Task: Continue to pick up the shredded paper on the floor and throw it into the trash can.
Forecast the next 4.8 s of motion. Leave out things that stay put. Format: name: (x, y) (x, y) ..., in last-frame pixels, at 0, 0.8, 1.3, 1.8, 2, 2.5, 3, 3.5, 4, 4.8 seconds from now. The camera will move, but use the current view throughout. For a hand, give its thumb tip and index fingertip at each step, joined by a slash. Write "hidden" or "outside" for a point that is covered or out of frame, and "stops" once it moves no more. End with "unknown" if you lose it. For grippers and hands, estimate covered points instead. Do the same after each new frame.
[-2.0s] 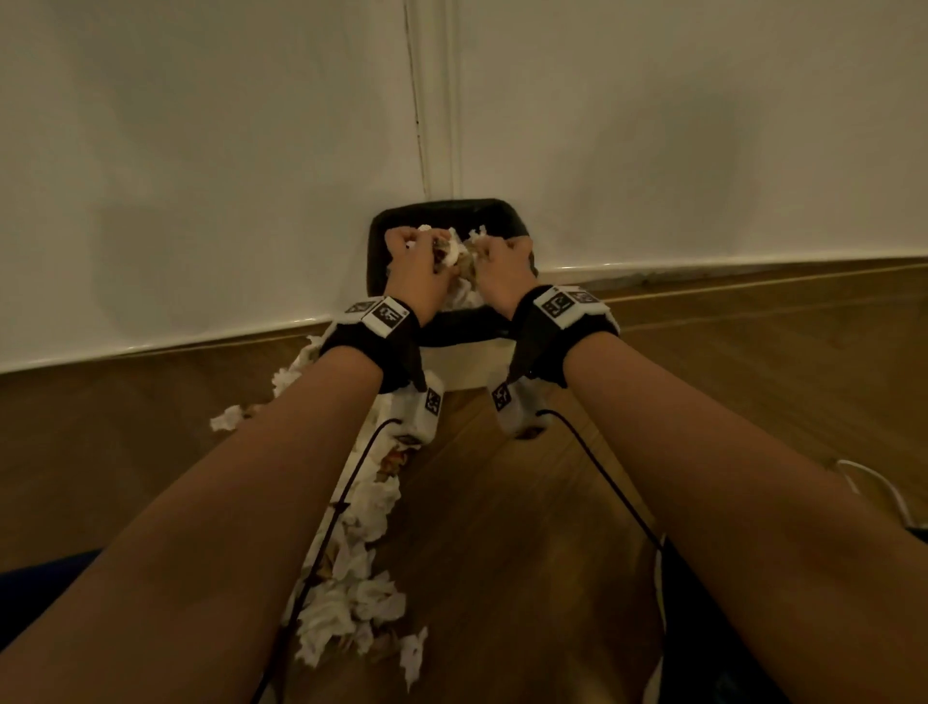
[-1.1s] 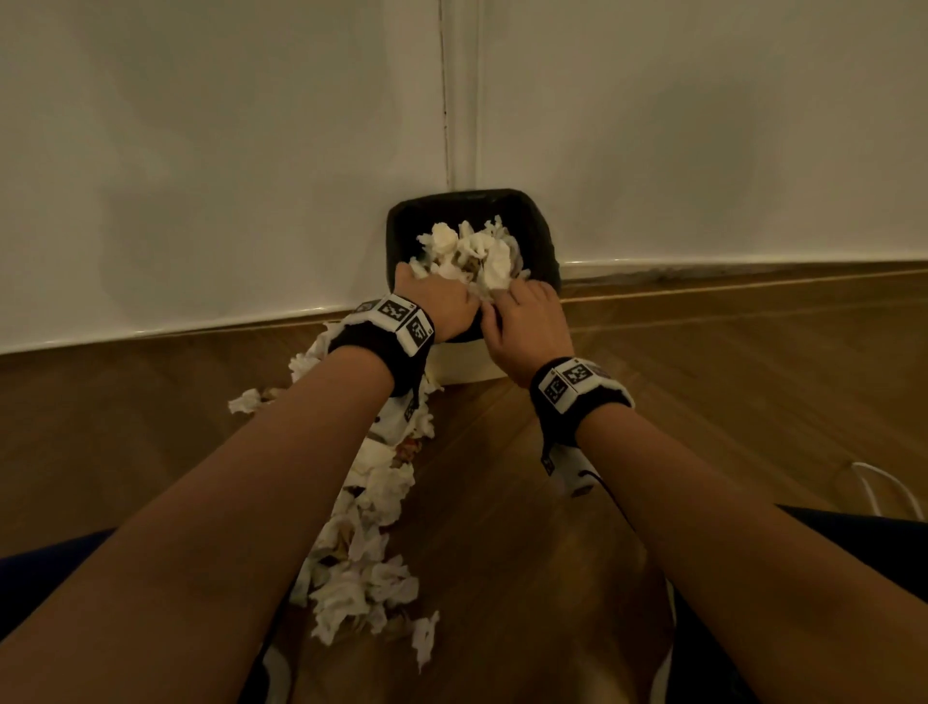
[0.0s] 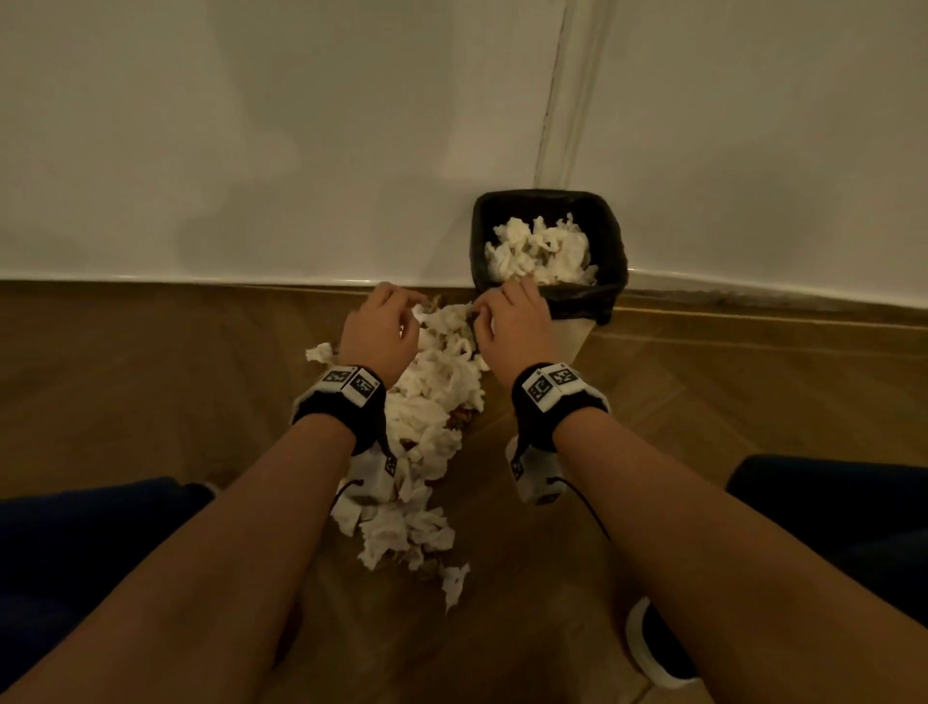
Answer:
handful of shredded paper: hidden (394, 414) (383, 421) (369, 412) (370, 408) (361, 391) (364, 331) (479, 206) (505, 226) (509, 255)
handful of shredded paper: hidden (447, 434) (447, 442) (471, 439) (485, 442) (510, 426) (544, 341) (576, 196) (603, 230) (561, 256)
left hand: (408, 312)/(422, 299) (422, 425)/(420, 415) (378, 381)/(383, 396) (358, 400)/(377, 390) (386, 382)/(382, 393) (364, 359)/(381, 393) (367, 298)/(396, 332) (483, 210)/(485, 194) (510, 221)/(509, 209) (445, 422)/(447, 424)
right hand: (483, 309)/(481, 307) (444, 434)/(455, 430) (425, 454)/(439, 427) (478, 428)/(461, 428) (469, 415)/(473, 432) (499, 423)/(485, 438) (545, 327)/(527, 338) (574, 220)/(575, 194) (599, 218)/(601, 212) (462, 401)/(471, 423)

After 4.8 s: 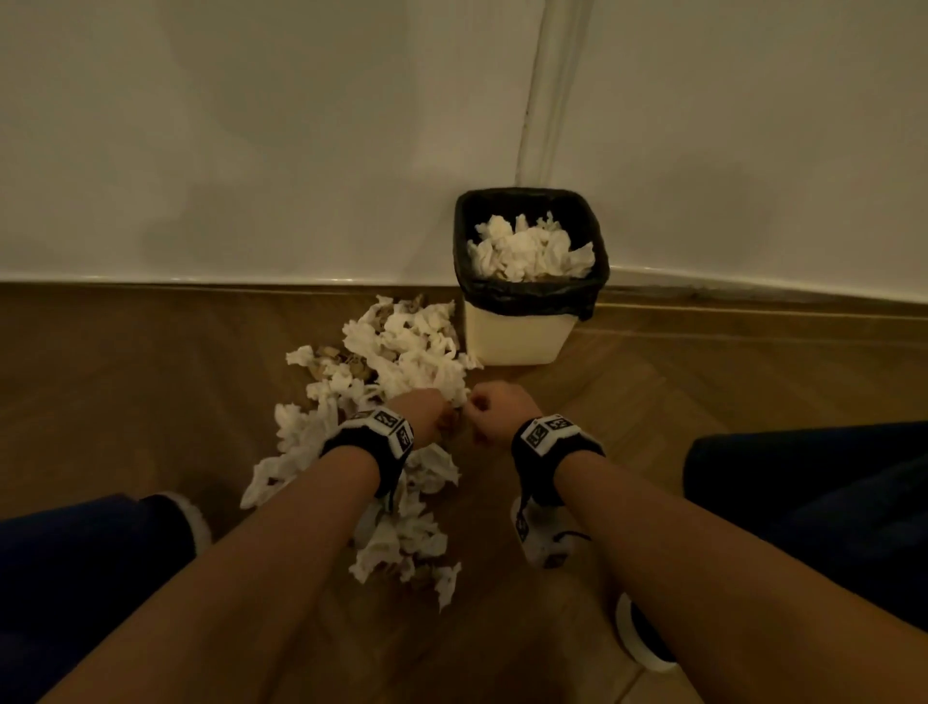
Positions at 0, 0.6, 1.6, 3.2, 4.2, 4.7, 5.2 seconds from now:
handful of shredded paper: hidden (423, 440) (428, 446) (466, 208) (508, 243) stops
handful of shredded paper: (428, 472) (429, 515) (449, 521) (571, 192) (538, 225) stops
left hand: (445, 424)/(446, 425) (438, 460)/(441, 451) (442, 460)/(439, 451) (472, 199)/(474, 185) (442, 249)/(460, 259) (419, 449)/(425, 449) (405, 491)/(372, 514)
right hand: (463, 402)/(473, 424) (440, 546)/(444, 510) (451, 527)/(452, 524) (573, 187)/(572, 178) (569, 203)/(553, 218) (470, 464)/(472, 466) (437, 516)/(434, 487)

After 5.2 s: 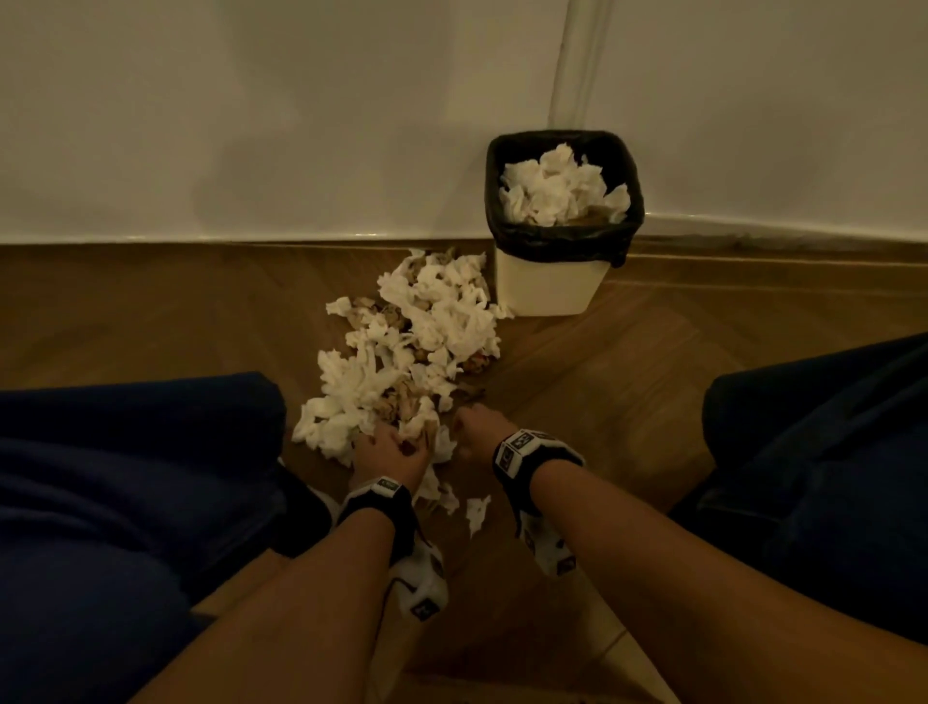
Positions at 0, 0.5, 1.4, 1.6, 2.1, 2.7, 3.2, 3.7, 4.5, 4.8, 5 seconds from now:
clump of shredded paper: (426, 443) (412, 442) (434, 441) (443, 439) (448, 435) (454, 429) (462, 415) (475, 396) (556, 179) (563, 193) (562, 196)
left hand: (431, 427)/(401, 447) (437, 494)/(398, 455) (410, 448)/(412, 442) (396, 443)/(403, 448) (405, 455)/(397, 454) (397, 407)/(428, 428) (424, 421)/(420, 408) (399, 363)/(421, 379) (550, 179)/(547, 156) (556, 213)/(554, 199) (549, 197)/(559, 179)
right hand: (460, 450)/(458, 425) (441, 467)/(411, 448) (449, 444)/(450, 438) (475, 436)/(476, 438) (490, 416)/(488, 415) (497, 393)/(497, 413) (509, 413)/(509, 421) (519, 347)/(508, 377) (609, 194)/(598, 179) (614, 187)/(616, 166) (595, 209)/(589, 208)

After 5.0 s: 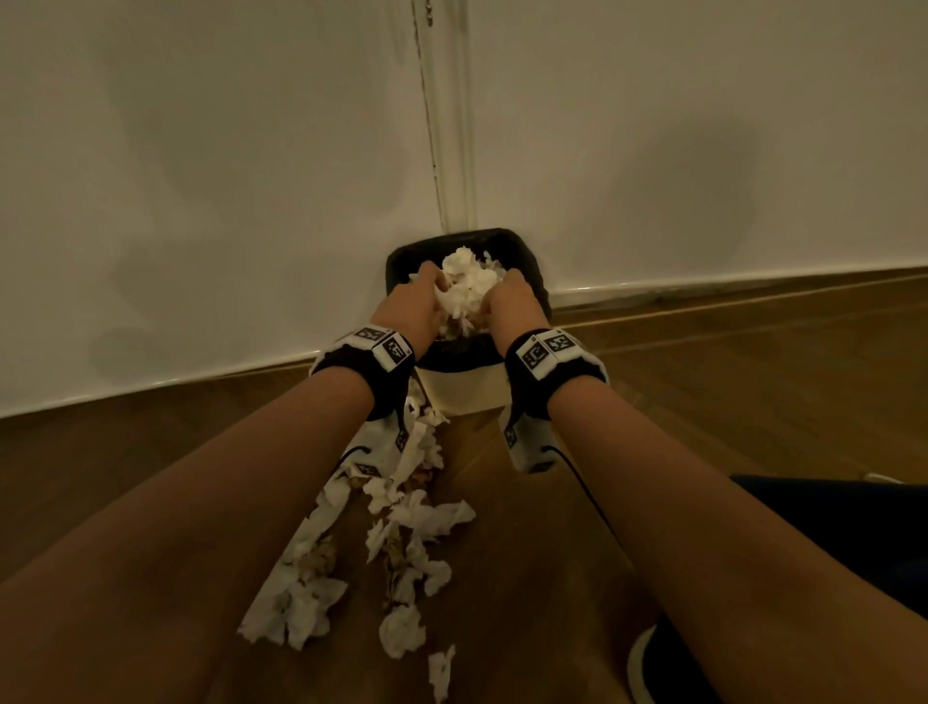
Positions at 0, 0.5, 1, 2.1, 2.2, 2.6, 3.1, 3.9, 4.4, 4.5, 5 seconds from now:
handful of paper scraps: hidden hidden (387, 646) (384, 631) (382, 629) (380, 610) (351, 594) (311, 418) (353, 283) (362, 271) (411, 244)
handful of paper scraps: hidden hidden (397, 571) (357, 565) (360, 559) (379, 557) (395, 554) (422, 363) (486, 197) (487, 200) (512, 243)
left hand: (437, 307)/(443, 288) (411, 312)/(429, 299) (366, 516)/(380, 520) (396, 653)/(415, 608) (386, 660)/(409, 620) (391, 626)/(387, 612) (362, 603)/(368, 578) (310, 457)/(329, 411) (359, 280)/(348, 284) (363, 287)/(361, 268) (405, 229)/(420, 240)
right hand: (488, 309)/(484, 306) (463, 293)/(471, 301) (419, 470)/(406, 476) (393, 608)/(361, 589) (393, 605)/(372, 586) (388, 584)/(385, 573) (410, 540)/(401, 518) (411, 381)/(420, 363) (491, 190)/(482, 195) (486, 180)/(492, 207) (502, 228)/(511, 220)

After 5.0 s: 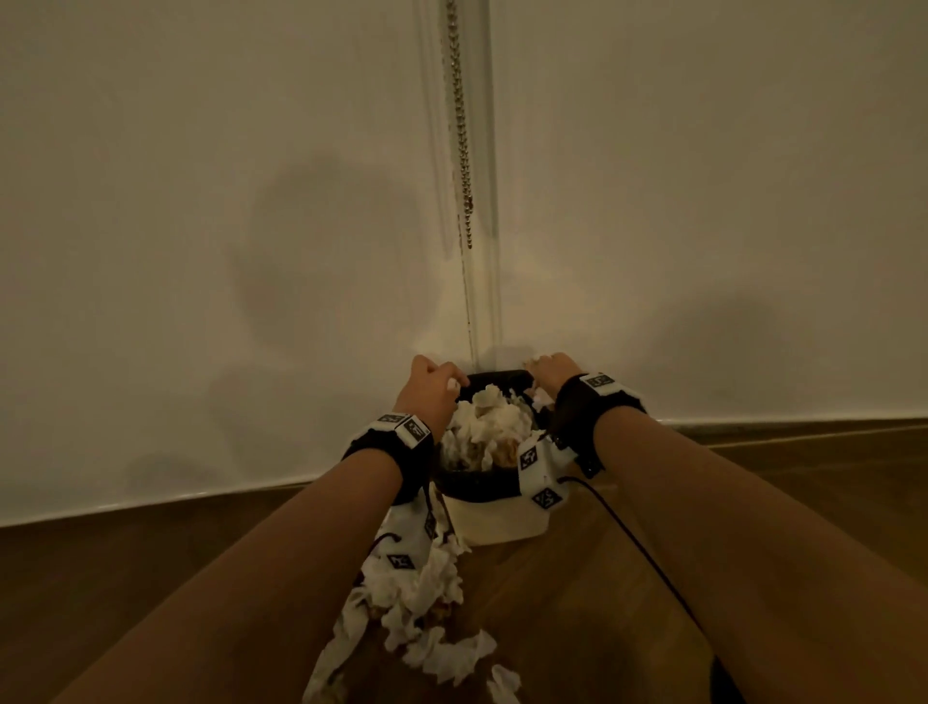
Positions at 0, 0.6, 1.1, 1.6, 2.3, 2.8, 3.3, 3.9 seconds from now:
handful of paper scraps: (451, 386) (455, 414) stops
handful of paper scraps: (538, 389) (509, 393) stops
white paper scraps: (450, 655) (450, 655) (450, 655) (463, 646) (418, 701) (399, 676) outside outside
small white paper scrap: (503, 684) (503, 684) (503, 684) (503, 684) (501, 683) (495, 648) (484, 620) (478, 616)
left hand: (448, 377)/(459, 385) (440, 422)/(452, 396) (404, 570)/(422, 550) (474, 695)/(477, 644) (411, 694)/(408, 660) (400, 676)/(394, 670) outside outside
right hand: (529, 377)/(537, 369) (533, 388)/(522, 379) (469, 526)/(467, 530) (507, 651)/(521, 622) (492, 684)/(496, 686) (490, 655)/(488, 654) (477, 617)/(475, 616) (478, 622)/(464, 626)

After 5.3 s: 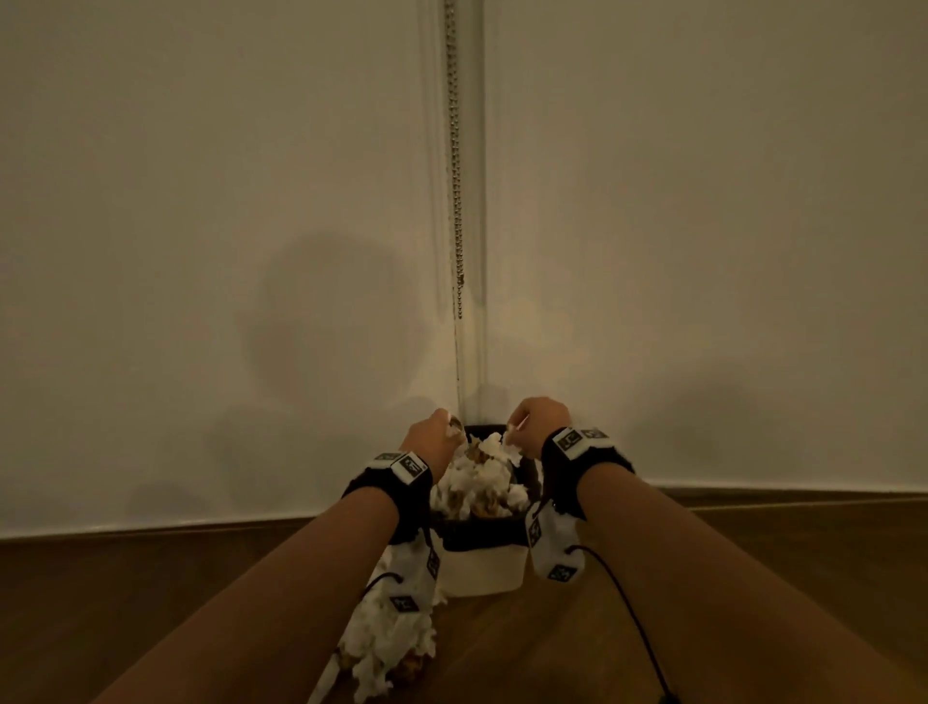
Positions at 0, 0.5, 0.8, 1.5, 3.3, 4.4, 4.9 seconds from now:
white paper scraps: (454, 427) (453, 449) (459, 464) stops
small white paper scrap: (512, 430) (489, 437) (482, 447) hidden hidden hidden hidden
left hand: (459, 429)/(447, 429) (464, 454)/(436, 409) (439, 439)/(440, 410) (259, 622)/(288, 596) outside outside outside
right hand: (509, 433)/(511, 432) (491, 435)/(482, 434) (487, 438)/(480, 437) (375, 524)/(376, 535) outside outside outside/(327, 684)

